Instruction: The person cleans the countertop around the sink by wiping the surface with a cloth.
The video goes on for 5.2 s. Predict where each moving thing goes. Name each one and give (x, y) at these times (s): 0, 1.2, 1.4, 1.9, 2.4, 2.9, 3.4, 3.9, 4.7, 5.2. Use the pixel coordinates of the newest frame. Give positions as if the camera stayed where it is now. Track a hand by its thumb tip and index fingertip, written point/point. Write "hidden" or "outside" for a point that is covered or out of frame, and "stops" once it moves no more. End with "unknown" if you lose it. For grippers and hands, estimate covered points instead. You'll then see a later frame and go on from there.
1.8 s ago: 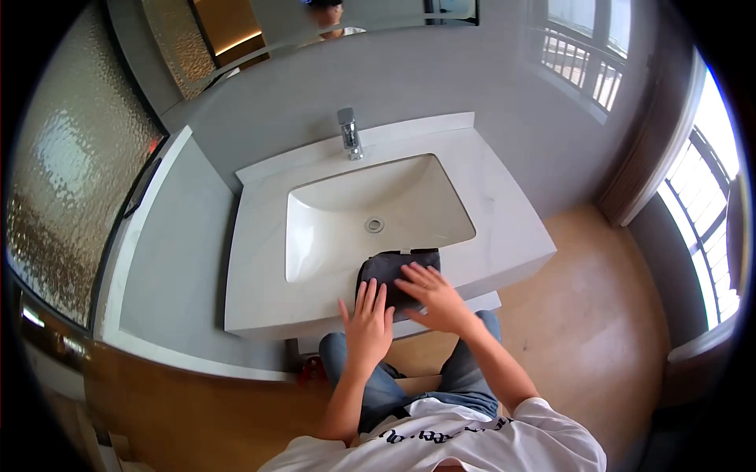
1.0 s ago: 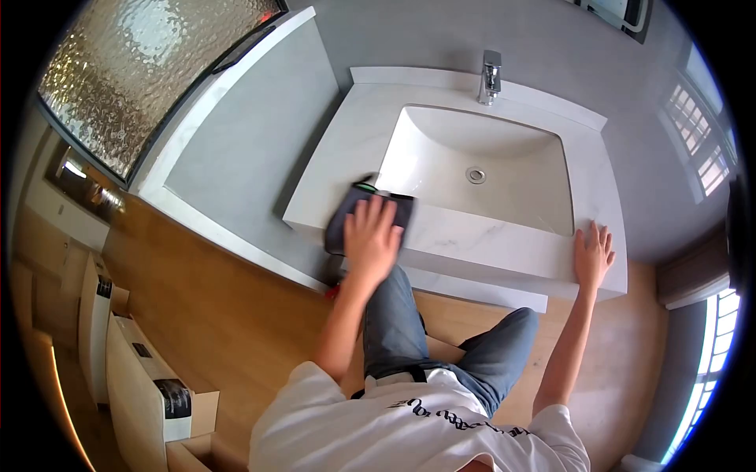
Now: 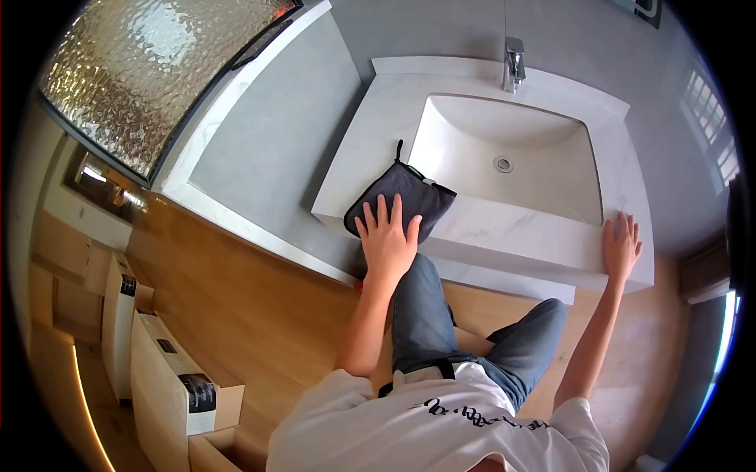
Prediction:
dark gray cloth: (399, 203) (371, 183) (375, 155) (390, 99) (431, 83) (503, 101) (539, 100) (595, 115) (624, 181) (617, 232)
left hand: (416, 220)/(399, 195) (399, 193)/(374, 165) (402, 164)/(377, 140) (414, 98)/(388, 86) (449, 81)/(422, 73) (519, 104)/(507, 100) (546, 107)/(542, 97) (603, 118)/(601, 116) (636, 194)/(635, 178) (619, 254)/(629, 223)
right hand: (609, 224)/(623, 215) (610, 227)/(622, 217) (611, 228)/(623, 217) (614, 233)/(624, 220) (612, 233)/(622, 219) (611, 231)/(622, 219) (640, 239)/(654, 232) (639, 239)/(653, 230) (650, 235)/(661, 229) (659, 244)/(663, 231)

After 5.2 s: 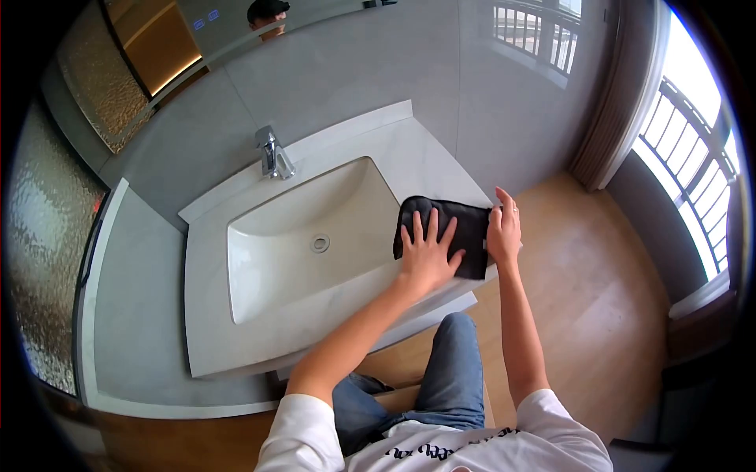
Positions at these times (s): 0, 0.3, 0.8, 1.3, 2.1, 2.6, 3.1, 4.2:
dark gray cloth: (443, 236) (421, 181) (405, 136) (417, 157) (441, 204) (409, 145) hidden (470, 238)
left hand: (460, 253)/(451, 217) (439, 188)/(424, 165) (426, 134)/(408, 123) unknown
right hand: (498, 208)/(498, 191) (490, 211)/(492, 196) (487, 212)/(490, 196) (488, 208)/(495, 192) (490, 217)/(495, 195) (479, 216)/(490, 199) (492, 208)/(495, 191) (527, 196)/(519, 188)

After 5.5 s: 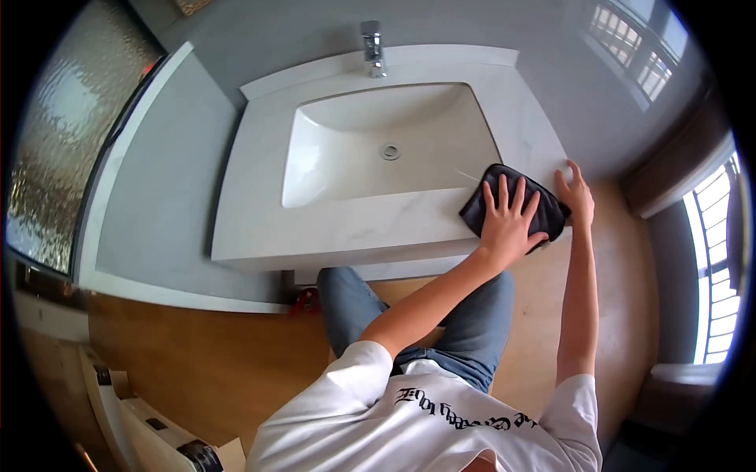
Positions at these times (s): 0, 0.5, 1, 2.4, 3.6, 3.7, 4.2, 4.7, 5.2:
dark gray cloth: (514, 206) (297, 236) (282, 235) (270, 110) (414, 76) (424, 75) (485, 74) (508, 76) (524, 120)
left hand: (544, 236)/(536, 192) (316, 236)/(295, 209) (306, 229)/(277, 206) (281, 97)/(259, 101) (429, 71)/(422, 69) (440, 71)/(434, 67) (496, 71)/(497, 67) (524, 77)/(522, 71) (544, 135)/(540, 112)

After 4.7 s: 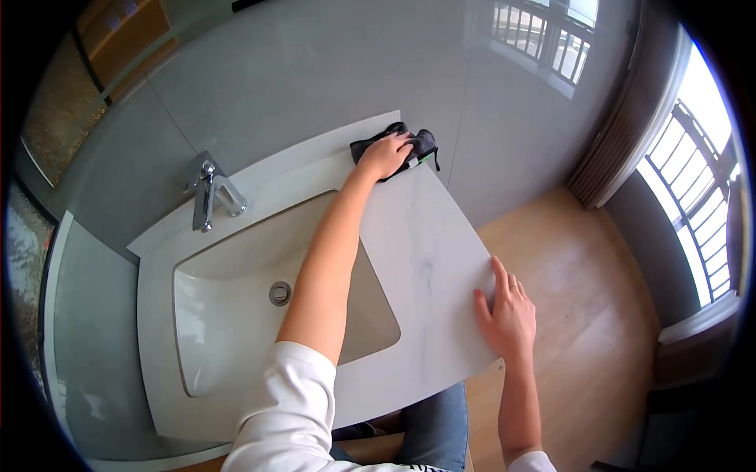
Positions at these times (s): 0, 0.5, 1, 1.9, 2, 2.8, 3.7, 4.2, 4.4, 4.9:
dark gray cloth: (392, 150) (421, 213) (439, 346) (416, 205) (430, 229) (453, 289) (446, 262) (446, 331) (446, 299) (396, 185)
left hand: (412, 145)/(410, 135) (451, 225)/(441, 191) (470, 386)/(471, 334) (447, 201)/(417, 173) (462, 230)/(435, 194) (489, 298)/(471, 251) (477, 268)/(452, 232) (415, 396)/(401, 361) (352, 388)/(324, 361) (348, 392)/(325, 367)
right hand: (481, 294)/(500, 260) (486, 287)/(498, 262) (514, 273)/(512, 257) (496, 276)/(515, 252) (508, 275)/(521, 251) (525, 274)/(522, 258) (503, 291)/(500, 272) (463, 355)/(478, 323) (401, 313)/(433, 265) (355, 195)/(388, 159)

